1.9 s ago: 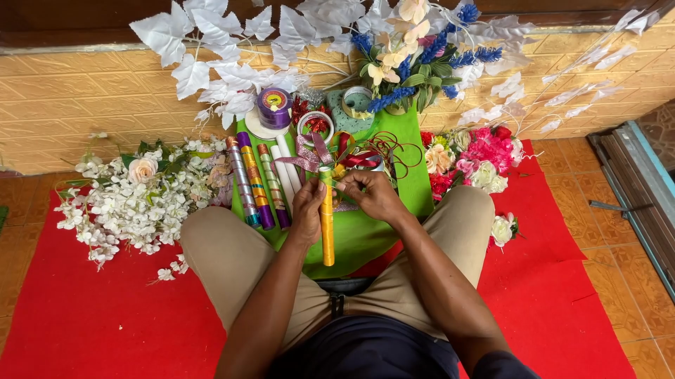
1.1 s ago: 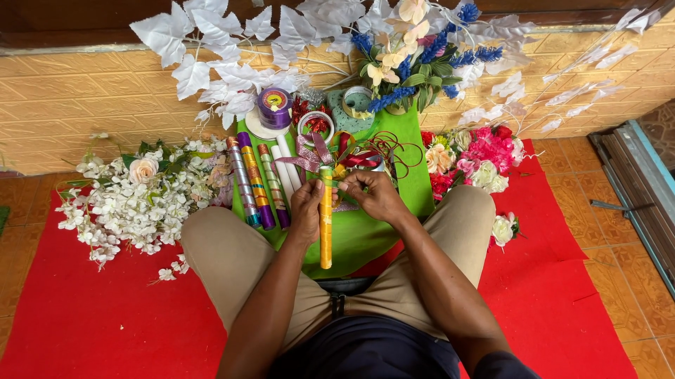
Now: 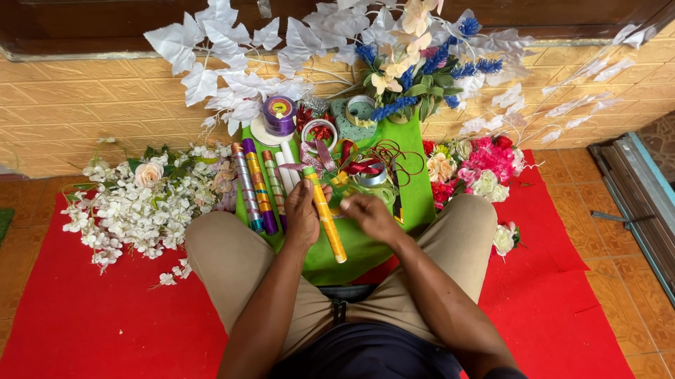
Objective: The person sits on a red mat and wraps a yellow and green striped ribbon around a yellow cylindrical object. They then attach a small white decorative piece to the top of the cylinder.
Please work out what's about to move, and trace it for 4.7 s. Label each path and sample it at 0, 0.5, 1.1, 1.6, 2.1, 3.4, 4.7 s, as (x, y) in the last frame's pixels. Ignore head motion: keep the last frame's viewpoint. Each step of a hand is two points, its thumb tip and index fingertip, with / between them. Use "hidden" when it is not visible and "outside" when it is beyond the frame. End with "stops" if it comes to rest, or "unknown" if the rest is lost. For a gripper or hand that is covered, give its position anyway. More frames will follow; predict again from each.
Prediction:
yellow ribbon-wrapped candle: (326, 216) (331, 210) (334, 202) (332, 198) (335, 198) (334, 195) (333, 201)
thin green ribbon: (325, 189) (333, 187) (334, 185) (328, 183) (327, 181) (313, 181) (317, 187)
left hand: (308, 181)/(317, 179) (312, 182)/(321, 178) (312, 184)/(315, 179) (310, 183)/(312, 177) (314, 186)/(315, 179) (316, 188)/(312, 177) (322, 194)/(315, 183)
right hand: (343, 205)/(340, 209) (331, 223)/(328, 221) (338, 217)/(339, 207) (342, 211)/(336, 209) (339, 215)/(342, 202) (343, 208)/(339, 197) (340, 218)/(338, 182)

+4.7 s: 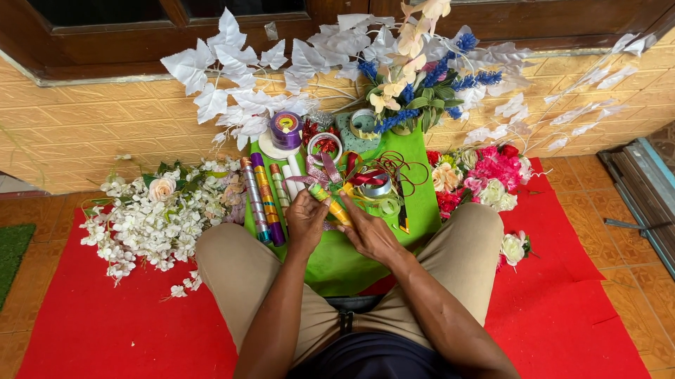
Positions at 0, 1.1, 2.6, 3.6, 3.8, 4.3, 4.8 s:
yellow ribbon-wrapped candle: (337, 211) (341, 207) (349, 196) (343, 201) stops
right hand: (344, 227)/(341, 192) (347, 222)/(342, 192) (355, 215)/(354, 198) (347, 220)/(348, 202) (350, 219)/(346, 205) (351, 213)/(348, 199) (349, 218)/(350, 200)

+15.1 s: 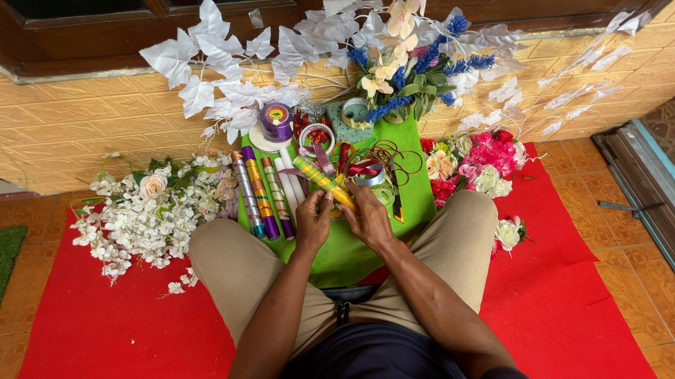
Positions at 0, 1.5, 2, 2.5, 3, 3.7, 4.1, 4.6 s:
yellow ribbon-wrapped candle: (330, 186) (308, 181) (322, 183) (316, 180) (310, 182) stops
thin green ribbon: (323, 182) (325, 198) (328, 202) (323, 205) (324, 201) (330, 199) (330, 192) (326, 183)
left hand: (328, 195)/(334, 198) (303, 184)/(314, 187) (320, 186)/(331, 191) (314, 184)/(323, 186) (312, 188)/(316, 181) stops
right hand: (341, 206)/(344, 183) (336, 210)/(339, 192) (330, 217)/(330, 213) (329, 219)/(329, 220) (336, 214)/(335, 216) (340, 207)/(337, 209) (338, 189)/(336, 192) (334, 164)/(331, 163)

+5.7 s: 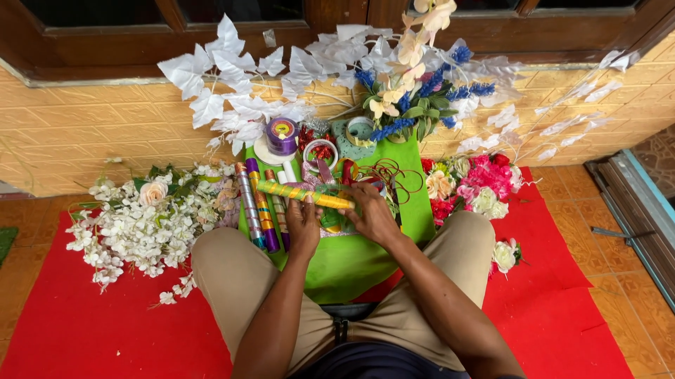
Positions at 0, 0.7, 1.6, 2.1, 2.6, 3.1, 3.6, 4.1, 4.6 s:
yellow ribbon-wrapped candle: (307, 196) (316, 199) (321, 203) (327, 206) (329, 202) (322, 165) (315, 173) (314, 198) (326, 205)
thin green ribbon: (323, 194) (324, 202) (326, 205) (337, 208) (339, 198) (337, 191) (334, 187) (354, 188) (334, 208)
left hand: (308, 199)/(311, 196) (325, 206)/(327, 200) (319, 207)/(319, 203) (325, 207)/(322, 197) (320, 199)/(327, 192) (310, 168)/(314, 160) (314, 175)/(315, 166) (306, 194)/(308, 187) (321, 199)/(323, 197)
right hand: (342, 212)/(344, 193) (337, 208)/(334, 194) (337, 218)/(339, 220) (351, 200)/(352, 200) (351, 188)/(351, 187) (343, 198)/(340, 199) (346, 190)/(345, 194) (385, 166)/(382, 161) (341, 212)/(337, 200)

